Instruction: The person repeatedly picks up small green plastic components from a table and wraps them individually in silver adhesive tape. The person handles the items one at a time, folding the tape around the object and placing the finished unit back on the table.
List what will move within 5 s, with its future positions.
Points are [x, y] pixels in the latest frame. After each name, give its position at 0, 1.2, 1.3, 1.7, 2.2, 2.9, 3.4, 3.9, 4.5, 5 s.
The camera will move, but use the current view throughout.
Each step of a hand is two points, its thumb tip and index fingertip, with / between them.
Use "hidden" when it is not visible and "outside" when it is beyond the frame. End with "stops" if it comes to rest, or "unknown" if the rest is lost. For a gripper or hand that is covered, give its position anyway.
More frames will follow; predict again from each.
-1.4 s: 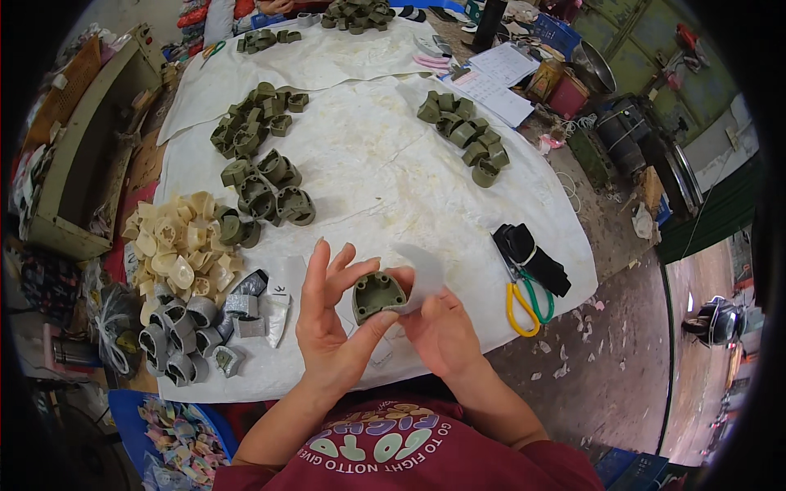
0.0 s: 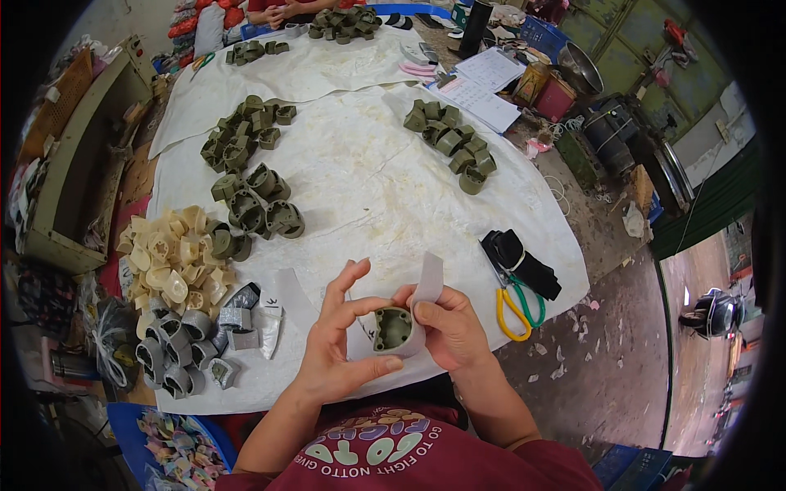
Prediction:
green plastic heel-shaped component: [393, 329] [371, 319] [373, 316] [377, 317] [378, 312] [377, 326] [371, 295] [381, 298] [365, 315] [363, 307]
silver glitter tape strip: [424, 295] [384, 314] [382, 311] [384, 314] [379, 309] [372, 326] [366, 300] [372, 303] [365, 315] [359, 308]
left hand: [403, 362]/[385, 302] [380, 347]/[373, 295] [377, 344]/[372, 290] [376, 343]/[375, 290] [374, 342]/[372, 287] [360, 321]/[372, 287] [371, 309]/[360, 270] [389, 328]/[368, 268] [388, 338]/[374, 284] [382, 337]/[355, 275]
right hand: [417, 307]/[407, 290] [386, 337]/[390, 323] [383, 339]/[386, 324] [384, 341]/[396, 313] [385, 338]/[400, 319] [384, 315]/[383, 297] [381, 296]/[367, 273] [399, 257]/[361, 268] [376, 279]/[349, 274] [377, 276]/[350, 266]

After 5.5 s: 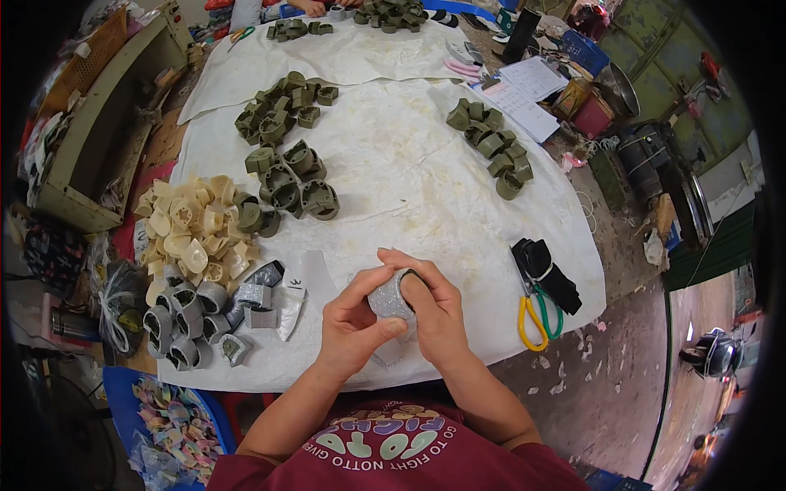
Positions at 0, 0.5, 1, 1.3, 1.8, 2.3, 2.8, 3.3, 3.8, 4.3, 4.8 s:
green plastic heel-shaped component: [394, 301] [392, 286] [399, 290] [392, 294] [386, 326] [379, 285] [389, 297] [390, 311] [371, 288] [359, 287] [309, 307]
silver glitter tape strip: [389, 301] [373, 290] [380, 294] [376, 297] [371, 321] [391, 284] [390, 315] [391, 325] [379, 301] [362, 289] [309, 307]
left hand: [403, 328]/[385, 264] [382, 320]/[368, 261] [385, 320]/[376, 266] [371, 320]/[371, 267] [351, 334]/[371, 285] [388, 302]/[378, 269] [356, 313]/[361, 245] [371, 316]/[367, 252] [359, 300]/[341, 242] [355, 271]/[364, 243] [308, 282]/[317, 260]
right hand: [406, 280]/[386, 260] [401, 298]/[388, 252] [402, 299]/[382, 264] [408, 299]/[383, 269] [404, 307]/[390, 300] [390, 289]/[386, 267] [380, 323]/[374, 268] [367, 344]/[362, 289] [377, 311]/[364, 264] [384, 275]/[367, 258] [330, 289]/[320, 270]

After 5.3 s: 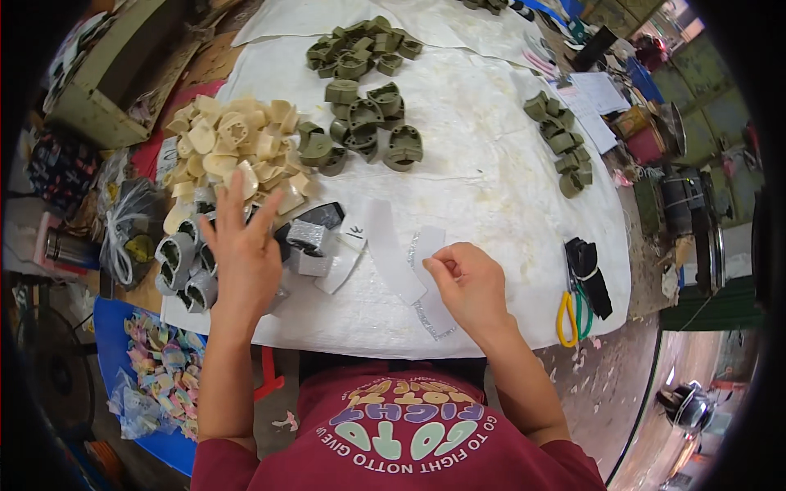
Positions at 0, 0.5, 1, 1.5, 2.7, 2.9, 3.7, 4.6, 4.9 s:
green plastic heel-shaped component: [327, 250] [276, 243] stops
silver glitter tape strip: [327, 250] [276, 243] stops
silver glitter tape strip: [389, 252] [391, 225] [495, 268] [566, 300] [535, 306] [533, 309] [533, 317] [542, 317] [545, 291]
green plastic heel-shaped component: hidden hidden hidden [571, 155] [365, 165] [365, 182] hidden [365, 175] [365, 175]
green plastic heel-shaped component: hidden hidden hidden hidden hidden hidden hidden [523, 173] [518, 214]
left hand: [262, 236]/[269, 198] [343, 275]/[342, 246] [463, 255]/[476, 251] [566, 172]/[569, 161] [354, 148]/[364, 138] [352, 174]/[363, 157] [546, 113]/[541, 89] [514, 195]/[526, 137] [501, 241]/[534, 188]
right hand: [428, 267]/[437, 265] [394, 246]/[401, 235] [511, 294]/[526, 268] [558, 293]/[554, 299] [543, 294]/[544, 300] [538, 297]/[539, 303] [528, 316]/[527, 313] [538, 312]/[537, 311] [530, 292]/[534, 284]

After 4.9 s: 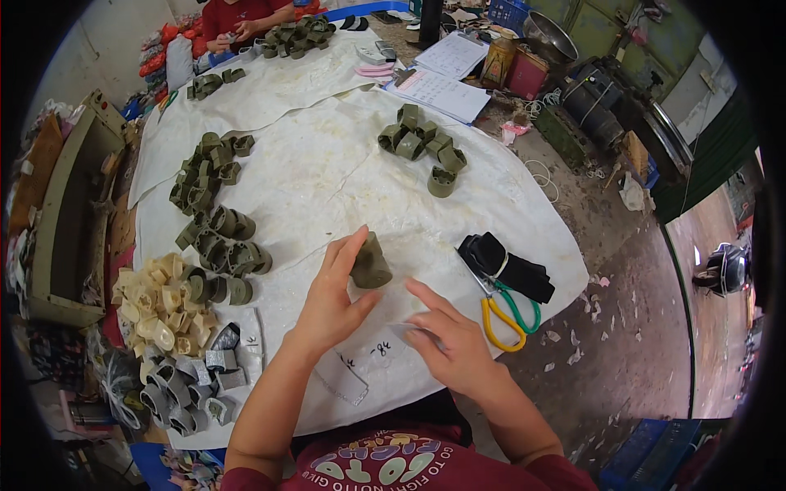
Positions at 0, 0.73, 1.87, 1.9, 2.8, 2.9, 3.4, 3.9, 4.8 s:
silver glitter tape strip: [415, 334] [426, 317] [339, 370] [336, 371] [323, 365] [320, 367] [336, 352] [365, 329] [376, 326]
green plastic heel-shaped component: [370, 261] [315, 255] [289, 348] [290, 349] [296, 353] [294, 353] [293, 353] [338, 363] [344, 363]
left hand: [371, 293]/[368, 230] [298, 257]/[303, 240] [294, 361]/[274, 311] [293, 360]/[274, 310] [292, 367]/[275, 310] unknown
right hand: [414, 334]/[414, 324] [433, 317]/[438, 308] [353, 365]/[325, 320] [348, 367]/[321, 317] [331, 361]/[310, 294] [331, 361]/[308, 295] [340, 352]/[328, 289] [372, 340]/[357, 329] [374, 335]/[368, 314]

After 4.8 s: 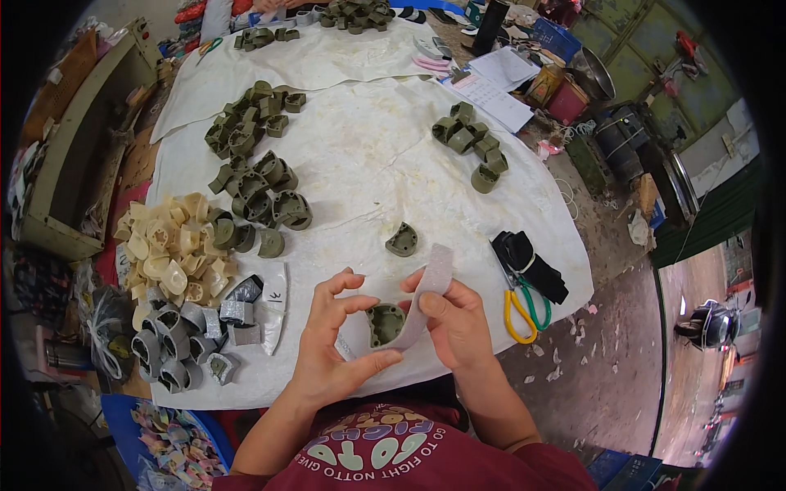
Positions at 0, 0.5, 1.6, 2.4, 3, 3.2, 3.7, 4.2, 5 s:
silver glitter tape strip: [426, 292] [417, 308] [386, 313] [370, 307] [367, 314] [369, 291] [360, 306] [359, 303] [350, 308]
green plastic heel-shaped component: [387, 325] [382, 316] [377, 319] [368, 309] [372, 314] [373, 295] [372, 295] [362, 303] [361, 306]
left hand: [397, 358]/[378, 303] [395, 343]/[373, 310] [376, 345]/[383, 294] [365, 335]/[363, 297] [346, 301]/[360, 274] [359, 306]/[377, 277] [379, 327]/[361, 263] [386, 334]/[345, 254] [380, 341]/[336, 261]
right hand: [421, 301]/[415, 281] [408, 308]/[411, 291] [385, 337]/[393, 327] [383, 324]/[390, 298] [387, 305]/[383, 281] [386, 290]/[386, 265] [394, 281]/[365, 260] [369, 286]/[353, 272] [374, 287]/[351, 270]

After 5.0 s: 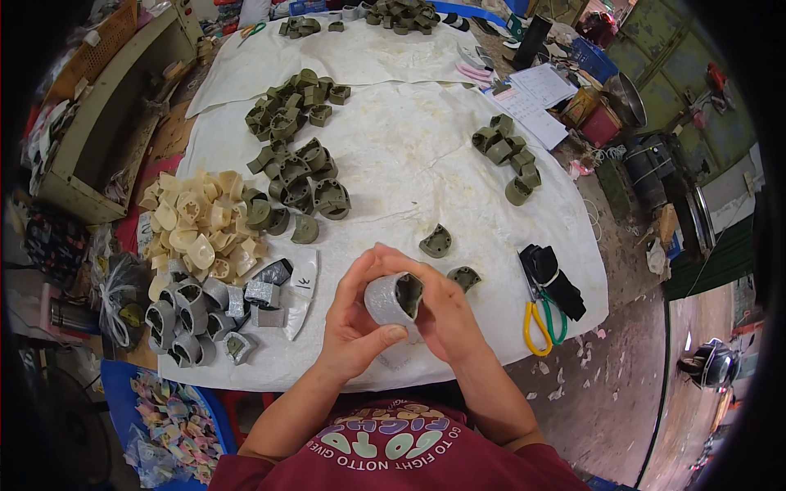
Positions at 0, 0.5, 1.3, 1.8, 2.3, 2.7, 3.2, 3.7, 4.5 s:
silver glitter tape strip: [384, 301] [390, 308] [374, 309] [382, 291] [372, 309] [377, 328] [374, 322] [365, 288] [323, 317]
green plastic heel-shaped component: [395, 300] [396, 304] [393, 305] [387, 295] [380, 299] [376, 311] [375, 307] [366, 299] [323, 317]
left hand: [409, 336]/[374, 253] [399, 337]/[385, 269] [374, 338]/[369, 258] [405, 313]/[393, 280] [387, 326]/[364, 258] [348, 321]/[373, 261] [354, 316]/[353, 250] [347, 305]/[337, 236] [310, 288]/[315, 264]
right hand: [412, 283]/[389, 264] [405, 289]/[384, 263] [411, 305]/[383, 278] [400, 301]/[394, 276] [389, 289]/[388, 264] [376, 354]/[359, 276] [370, 339]/[354, 278] [388, 290]/[367, 267] [327, 300]/[318, 280]

